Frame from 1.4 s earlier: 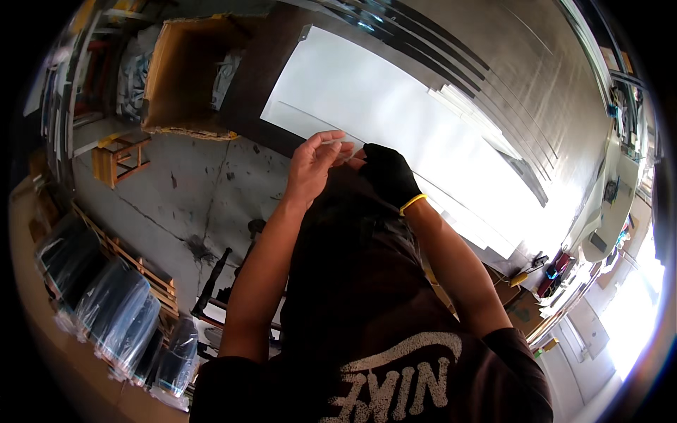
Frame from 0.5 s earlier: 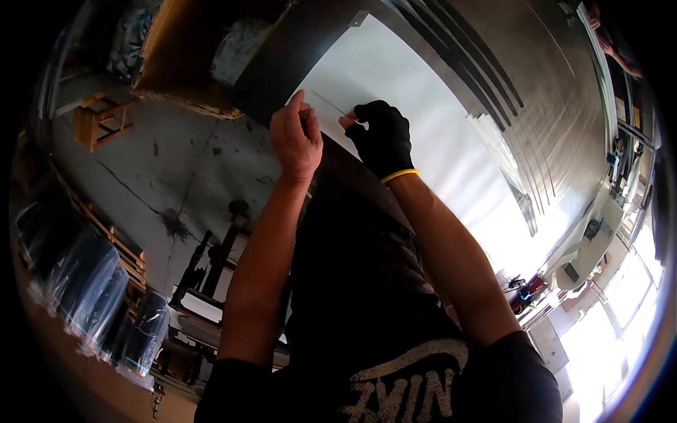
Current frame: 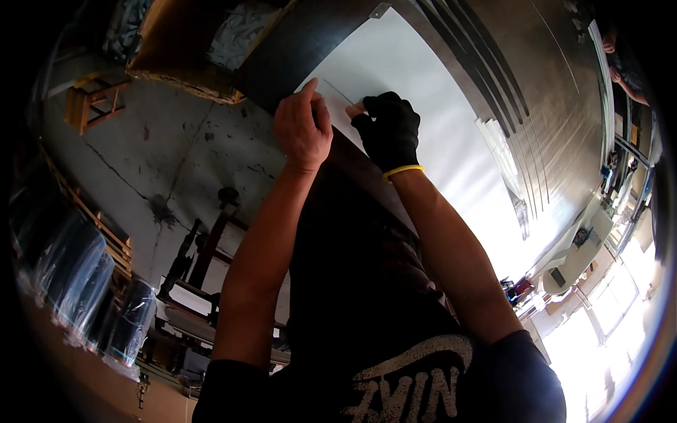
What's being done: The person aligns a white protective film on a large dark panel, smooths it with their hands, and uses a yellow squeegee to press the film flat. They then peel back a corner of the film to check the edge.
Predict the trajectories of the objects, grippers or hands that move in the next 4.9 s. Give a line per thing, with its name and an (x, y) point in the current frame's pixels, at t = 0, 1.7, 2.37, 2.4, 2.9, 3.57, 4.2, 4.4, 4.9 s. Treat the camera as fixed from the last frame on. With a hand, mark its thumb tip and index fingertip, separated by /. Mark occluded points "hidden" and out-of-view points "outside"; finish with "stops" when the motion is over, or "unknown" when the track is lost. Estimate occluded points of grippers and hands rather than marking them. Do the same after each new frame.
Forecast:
long tapered decal strip: (422, 178) (426, 175) (430, 172) (430, 173) (431, 183) (392, 149) stops
left hand: (319, 98)/(316, 80) (322, 97)/(325, 80) (323, 105)/(335, 86) (322, 105)/(335, 86) (311, 104)/(328, 83) (314, 93)/(325, 82) (319, 102)/(316, 84) (319, 110)/(310, 101) (336, 114)/(337, 115)
right hand: (355, 118)/(356, 110) (355, 113)/(358, 109) (352, 109)/(359, 111) (352, 108)/(360, 112) (359, 138)/(375, 141) (382, 155)/(390, 161) (381, 155)/(389, 159) (384, 158)/(392, 159) (385, 165)/(395, 161)

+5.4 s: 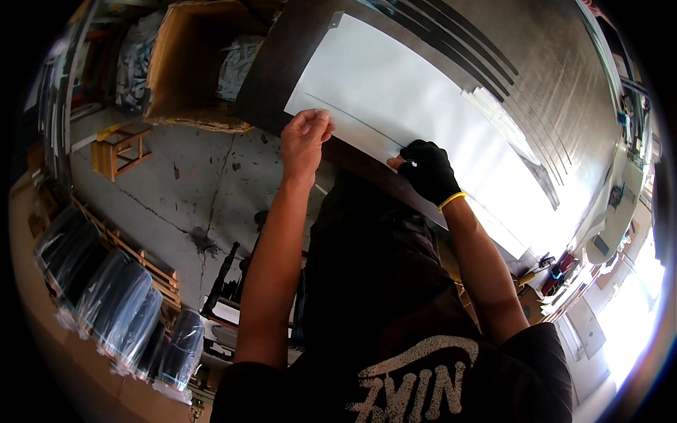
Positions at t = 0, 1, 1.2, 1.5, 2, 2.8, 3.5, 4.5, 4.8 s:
long tapered decal strip: (397, 146) (404, 153) (404, 158) (437, 176) (434, 173) (425, 161) stops
left hand: (326, 112)/(327, 115) (332, 117)/(335, 119) (335, 119)/(338, 121) (336, 117)/(340, 120) (329, 119)/(333, 115) (309, 110)/(301, 94) stops
right hand: (394, 165)/(401, 158) (421, 170)/(423, 164) (421, 158)/(423, 151) (357, 135)/(362, 125) (352, 133)/(363, 134) (344, 117)/(354, 113) (340, 113)/(353, 114) stops

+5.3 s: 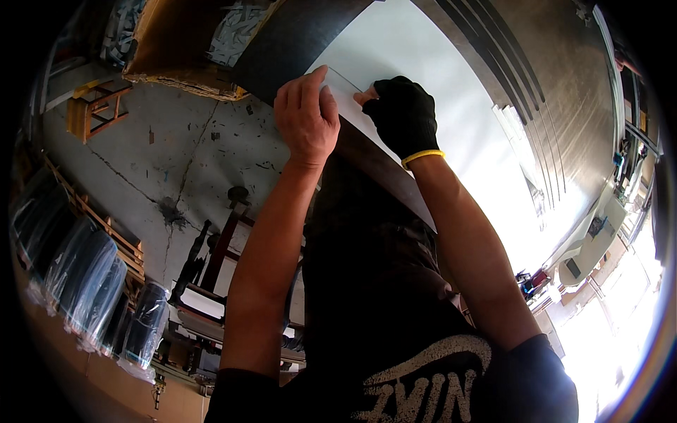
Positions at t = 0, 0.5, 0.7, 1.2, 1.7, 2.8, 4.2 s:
long tapered decal strip: (446, 165) (445, 165) (444, 164) (452, 172) (386, 119) (428, 166) (423, 166)
left hand: (324, 86)/(324, 68) (326, 93)/(344, 71) (326, 95)/(343, 71) (323, 95)/(338, 75) (313, 94)/(338, 73) (301, 91)/(326, 69) (294, 79)/(303, 63)
right hand: (360, 98)/(372, 102) (359, 97)/(373, 101) (361, 96)/(372, 100) (360, 99)/(369, 105) (376, 129)/(392, 137) (438, 181)/(445, 189) (433, 178)/(437, 184)

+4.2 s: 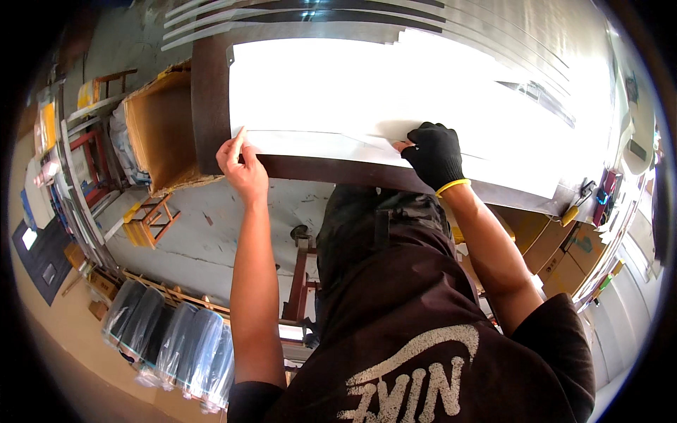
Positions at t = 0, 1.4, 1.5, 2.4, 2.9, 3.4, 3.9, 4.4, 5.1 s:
long tapered decal strip: (379, 142) (439, 150) (445, 153) (471, 159) (472, 159) (466, 157) (488, 163) (488, 163) (470, 157)
left hand: (244, 144)/(242, 129) (356, 161)/(348, 131) (353, 160)/(345, 129) (347, 160)/(341, 128) (346, 162)/(341, 129) (347, 161)/(344, 129) (352, 159)/(348, 129) (348, 160)/(343, 128) (361, 157)/(346, 123)
right hand: (398, 145)/(411, 147) (485, 172)/(493, 172) (493, 172)/(500, 178) (490, 163)/(490, 174) (490, 163)/(488, 173) (495, 167)/(494, 177) (389, 194)/(397, 155) (394, 189)/(411, 145) (494, 169)/(495, 171)

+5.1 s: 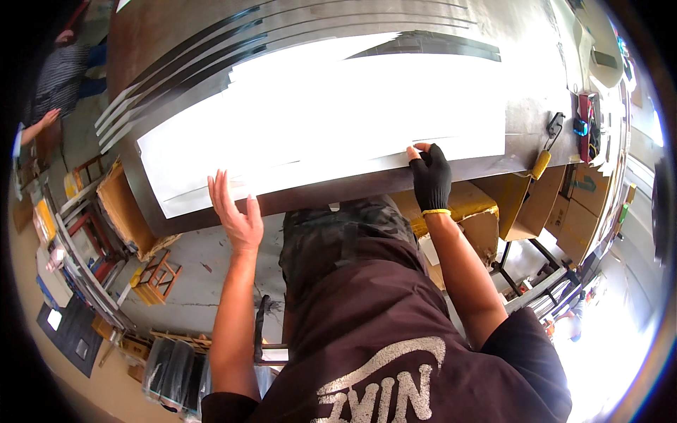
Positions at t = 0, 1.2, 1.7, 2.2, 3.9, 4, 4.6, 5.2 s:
left hand: (250, 194)/(224, 172) (314, 191)/(295, 159) (315, 192)/(297, 160) (316, 191)/(299, 160) (328, 190)/(310, 154) (328, 190)/(310, 154) (328, 189)/(306, 154) (317, 182)/(295, 155)
right hand: (409, 149)/(416, 149) (407, 146)/(412, 153) (406, 145)/(412, 153) (363, 175)/(362, 150) (332, 193)/(341, 151) (338, 190)/(349, 148) (397, 165)/(401, 132) (270, 216)/(240, 191)

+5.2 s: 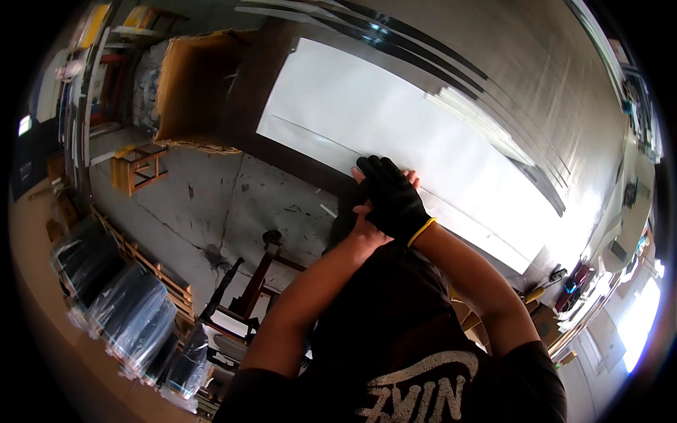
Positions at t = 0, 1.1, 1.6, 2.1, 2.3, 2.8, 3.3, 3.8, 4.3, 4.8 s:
white backing paper strip: (333, 148) (333, 148) (333, 148) (360, 158) (287, 131) (179, 121) hidden hidden hidden hidden
left hand: (413, 211)/(415, 180) (405, 213)/(408, 178) (419, 201)/(420, 167) (378, 174)/(373, 153) (289, 137)/(281, 121) (168, 127)/(157, 125) (224, 142)/(212, 127) (405, 226)/(425, 200) (417, 227)/(439, 200) (413, 226)/(438, 199)
right hand: (358, 210)/(353, 170) (392, 209)/(416, 178) (467, 240)/(492, 227) (459, 239)/(484, 226) (456, 236)/(474, 223) (423, 203)/(427, 206) (422, 201)/(426, 201) (481, 229)/(489, 225) (477, 231)/(482, 228) (478, 229)/(484, 228)

